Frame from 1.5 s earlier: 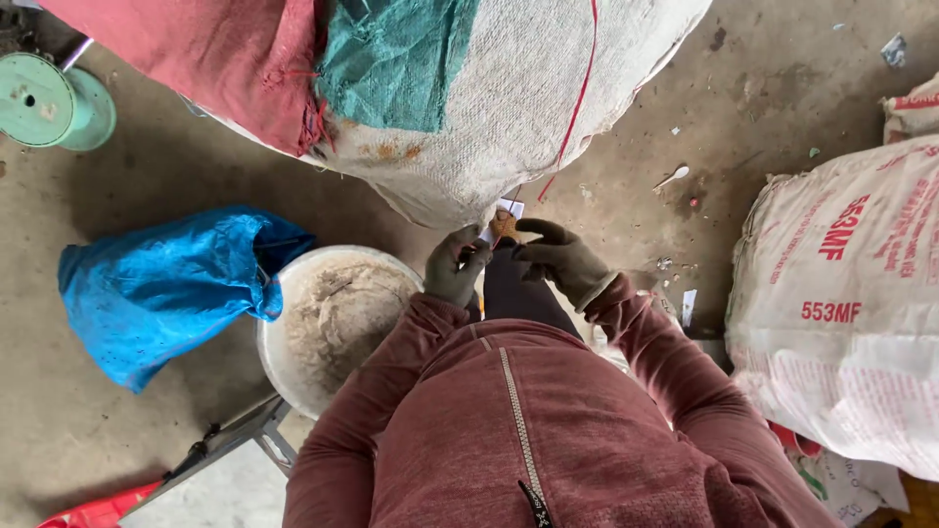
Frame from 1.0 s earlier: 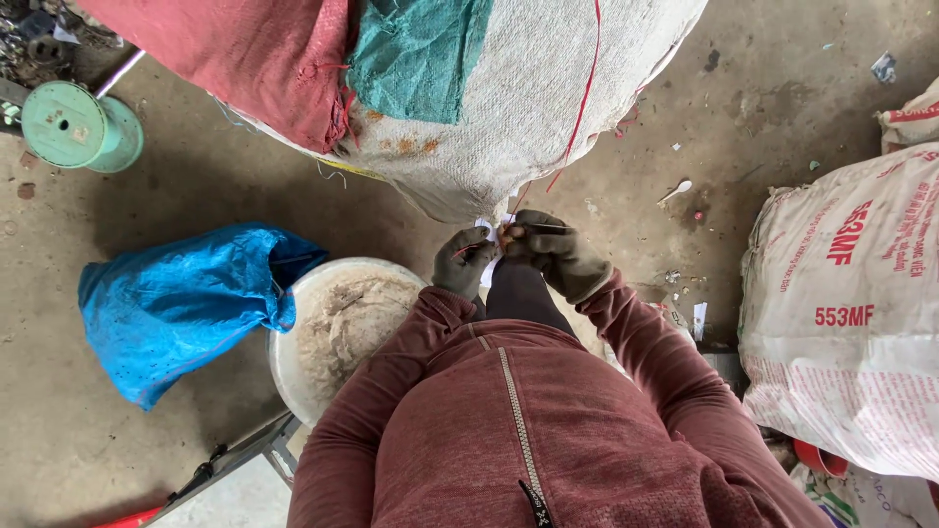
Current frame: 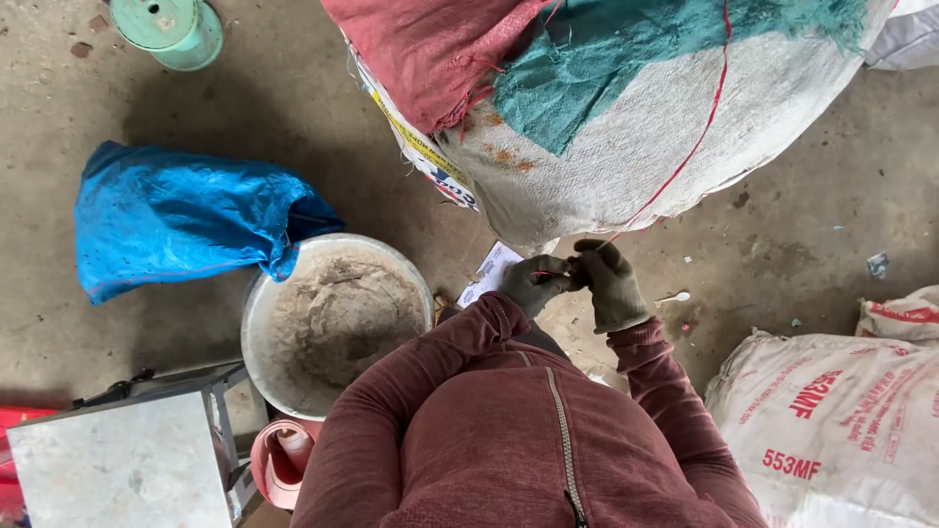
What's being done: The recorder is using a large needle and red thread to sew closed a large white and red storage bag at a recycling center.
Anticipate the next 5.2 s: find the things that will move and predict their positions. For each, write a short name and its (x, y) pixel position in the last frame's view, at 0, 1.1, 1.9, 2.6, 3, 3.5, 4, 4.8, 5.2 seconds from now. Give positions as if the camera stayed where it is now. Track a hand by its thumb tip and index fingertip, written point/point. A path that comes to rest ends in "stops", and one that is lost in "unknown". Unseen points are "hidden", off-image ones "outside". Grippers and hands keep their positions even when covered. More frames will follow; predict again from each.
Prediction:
large white woven bag with red and green covers: (602, 81) (629, 92) (628, 108) (601, 103) (614, 109) (624, 88) (609, 93) (598, 124) (585, 117)
large metal sewing needle: (560, 273) (604, 246) (598, 243) (598, 245) (554, 232) (537, 233) (539, 227) (517, 243) (549, 232)
short piece of red thread: (549, 273) (622, 297) (626, 293) (659, 276) (574, 220) (557, 212) (584, 245) (582, 218) hidden
left hand: (564, 283)/(565, 272) (520, 201)/(518, 197) (520, 198)/(506, 202) (526, 203)/(522, 205) (527, 215)/(522, 215) (524, 218)/(523, 210) (535, 232)/(534, 224) (511, 276)/(510, 272) (492, 308)/(491, 313)
right hand: (590, 256)/(580, 251) (623, 259)/(615, 249) (611, 248)/(602, 229) (620, 240)/(613, 229) (569, 220)/(563, 220) (560, 227)/(555, 230) (574, 226)/(563, 231) (564, 246)/(557, 222) (520, 262)/(509, 255)

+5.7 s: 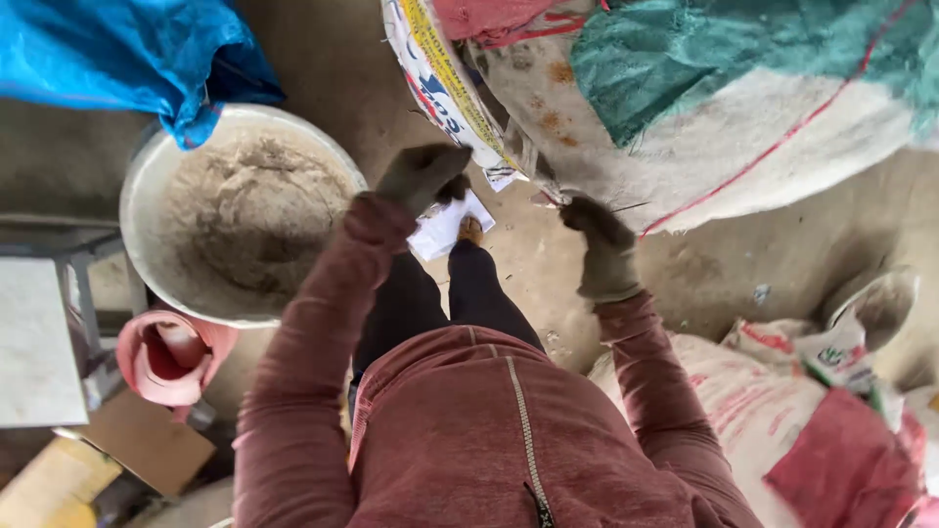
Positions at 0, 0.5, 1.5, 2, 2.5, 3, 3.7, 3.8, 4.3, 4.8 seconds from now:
large white woven bag with red and green covers: (675, 81) (654, 89) (664, 31) (663, 43) (690, 23) (713, 26) (732, 30) (729, 25) outside outside
left hand: (470, 179)/(476, 176) (512, 111)/(504, 89) (490, 131)/(475, 129) (490, 136)/(480, 145) (488, 139)/(474, 152) (490, 139)/(477, 142) (492, 136)/(493, 136) (490, 143)/(500, 129) (416, 197)/(414, 195) (479, 126)/(482, 155)
right hand: (561, 224)/(554, 213) (586, 218)/(586, 198) (558, 201)/(563, 169) (549, 161)/(535, 151) (555, 173)/(538, 159) (562, 176)/(554, 164) (523, 163)/(521, 158) (520, 159)/(518, 155) (544, 161)/(541, 145) (510, 139)/(505, 123)

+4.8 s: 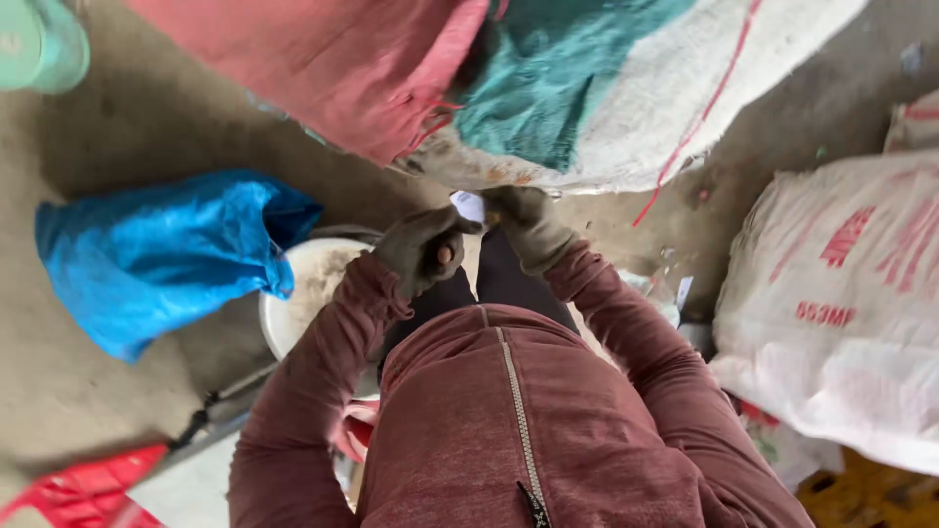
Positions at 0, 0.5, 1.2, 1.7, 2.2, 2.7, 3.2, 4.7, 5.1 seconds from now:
large white woven bag with red and green covers: (514, 73) (514, 73) outside outside outside outside outside outside outside
large metal sewing needle: hidden hidden hidden (538, 223) (568, 269) (546, 237) (523, 202) hidden (520, 199)
short piece of red thread: hidden hidden (515, 230) (491, 216) (528, 242) (511, 234) (518, 204) hidden hidden
left hand: (459, 228)/(476, 246) (499, 212)/(512, 195) (498, 199)/(500, 197) (489, 196)/(500, 192) (485, 192)/(491, 178) (490, 186)/(500, 181) (493, 185)/(503, 179) (486, 165)/(491, 156) (492, 177)/(489, 170)
right hand: (491, 209)/(480, 200) (537, 213)/(524, 204) (550, 251)/(543, 239) (520, 235)/(515, 224) (543, 253)/(546, 229) (539, 302)/(539, 292) (515, 223)/(527, 210) (524, 204)/(526, 198) (520, 209)/(523, 202)

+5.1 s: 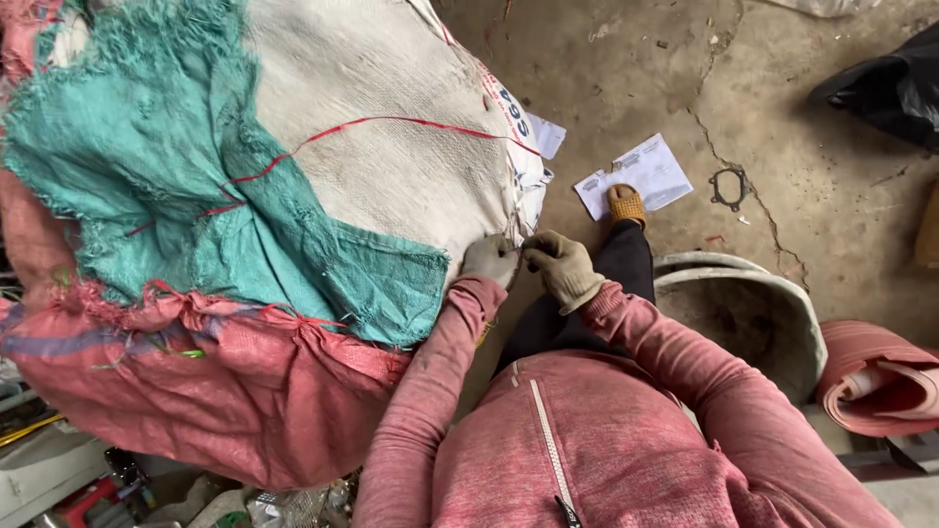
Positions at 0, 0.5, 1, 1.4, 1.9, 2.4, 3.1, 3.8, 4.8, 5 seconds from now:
large white woven bag with red and green covers: (257, 235) (240, 214) (256, 224) (280, 236) (286, 237) (290, 245) (310, 221) (298, 249) stops
large metal sewing needle: (516, 249) (507, 253) (505, 247) (504, 242) (502, 237) (518, 215) (518, 219) (524, 214) (526, 223) (525, 225)
short piece of red thread: hidden hidden hidden (519, 241) (504, 246) hidden hidden hidden (500, 244) (499, 245)
left hand: (512, 250)/(507, 251) (504, 245)/(500, 243) (504, 245)/(501, 251) (504, 251)/(497, 252) (501, 251)/(497, 248) (503, 251)/(497, 249) (492, 249)/(484, 253) (492, 245)/(483, 240) (494, 246)/(485, 233) (492, 243)/(481, 227)
right hand: (525, 250)/(521, 244) (511, 262)/(509, 249) (514, 252)/(511, 247) (542, 246)/(546, 234) (507, 247)/(507, 229) (508, 244)/(511, 228) (500, 250)/(502, 231) (502, 245)/(503, 231) (510, 236)/(503, 237) (509, 238)/(501, 238)

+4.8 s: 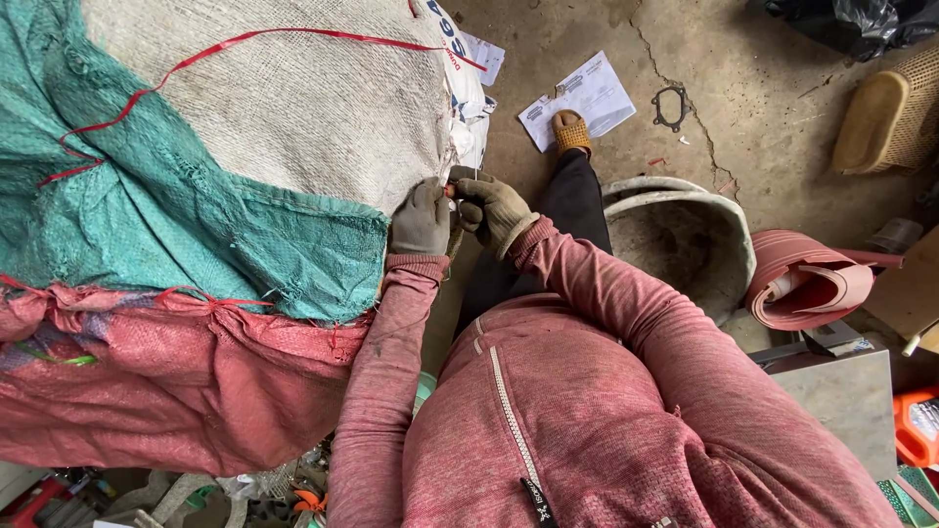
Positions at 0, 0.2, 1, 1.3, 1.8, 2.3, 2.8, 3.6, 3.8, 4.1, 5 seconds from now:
large white woven bag with red and green covers: (213, 220) (214, 220) (206, 215) (200, 217) (196, 206) (194, 208) (197, 212) (221, 222) (228, 219) (215, 219) (203, 220)
large metal sewing needle: (477, 166) (476, 168) (434, 236) (443, 248) (489, 165) hidden hidden (594, 19) stops
short piece of red thread: (450, 192) (450, 194) hidden hidden hidden hidden (466, 178) (482, 175) hidden hidden hidden
left hand: (444, 195)/(432, 181) (442, 192)/(427, 175) (444, 237)/(445, 224) (452, 242)/(450, 235) (468, 208)/(458, 173) (454, 193)/(441, 180) (458, 193)/(441, 193) (457, 190)/(445, 184) (452, 193)/(443, 184) (451, 192)/(443, 182) (456, 188)/(448, 172)
right hand: (461, 182)/(454, 184) (460, 185)/(452, 186) (456, 229)/(436, 213) (460, 243)/(441, 232) (483, 191)/(482, 175) (475, 187)/(473, 170) (480, 180)/(476, 165) (503, 192)/(496, 175) (472, 209)/(459, 185) (470, 199)/(449, 176) (461, 184)/(438, 157)

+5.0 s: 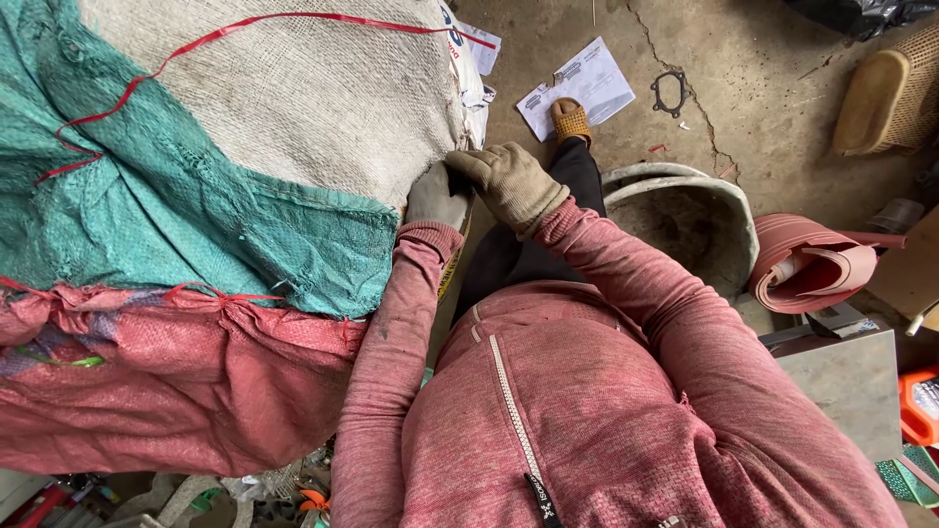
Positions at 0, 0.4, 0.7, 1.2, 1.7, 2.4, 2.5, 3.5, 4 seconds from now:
large white woven bag with red and green covers: (213, 220) (210, 217) (210, 218) (210, 216) (206, 213) (200, 225) (199, 225) (207, 206) (217, 200)
left hand: (466, 182)/(457, 165) (463, 184)/(454, 174) (462, 186)/(455, 181) (455, 188)/(448, 168) (451, 190)/(447, 174) (456, 187)/(436, 168) (456, 185)/(439, 164) (457, 165)/(447, 166) (464, 193)/(456, 182)
right hand: (473, 178)/(450, 151) (476, 185)/(457, 153) (469, 185)/(471, 140) (460, 190)/(465, 136) (457, 184)/(472, 133) (470, 181)/(465, 157) (471, 185)/(465, 160) (481, 184)/(480, 153) (481, 186)/(480, 158)

